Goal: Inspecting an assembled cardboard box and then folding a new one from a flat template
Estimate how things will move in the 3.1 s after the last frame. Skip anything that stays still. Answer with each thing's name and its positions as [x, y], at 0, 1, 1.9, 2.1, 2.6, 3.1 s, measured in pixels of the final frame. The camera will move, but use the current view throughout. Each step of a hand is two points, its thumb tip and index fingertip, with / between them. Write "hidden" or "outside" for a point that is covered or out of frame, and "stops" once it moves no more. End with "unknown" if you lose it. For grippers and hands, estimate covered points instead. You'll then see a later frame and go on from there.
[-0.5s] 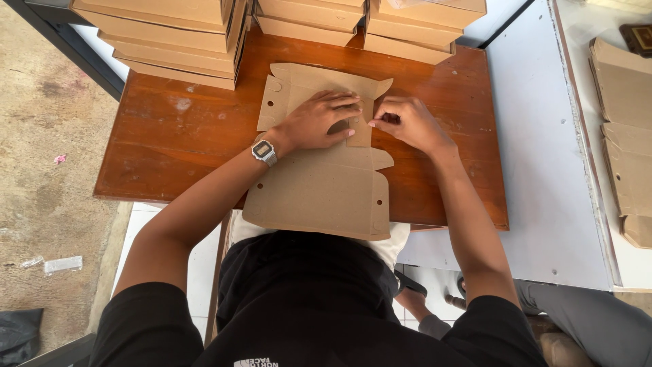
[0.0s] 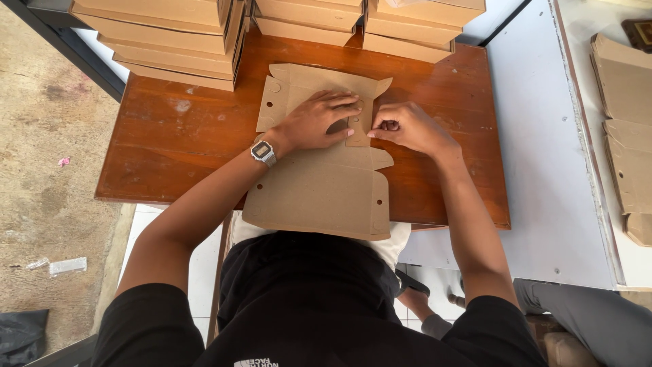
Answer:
left hand: [354, 130]/[361, 112] [353, 155]/[351, 113] stops
right hand: [373, 136]/[375, 134] [390, 141]/[388, 152] [369, 148]/[379, 153] [367, 143]/[387, 150] [371, 146]/[382, 151] [361, 156]/[388, 161]

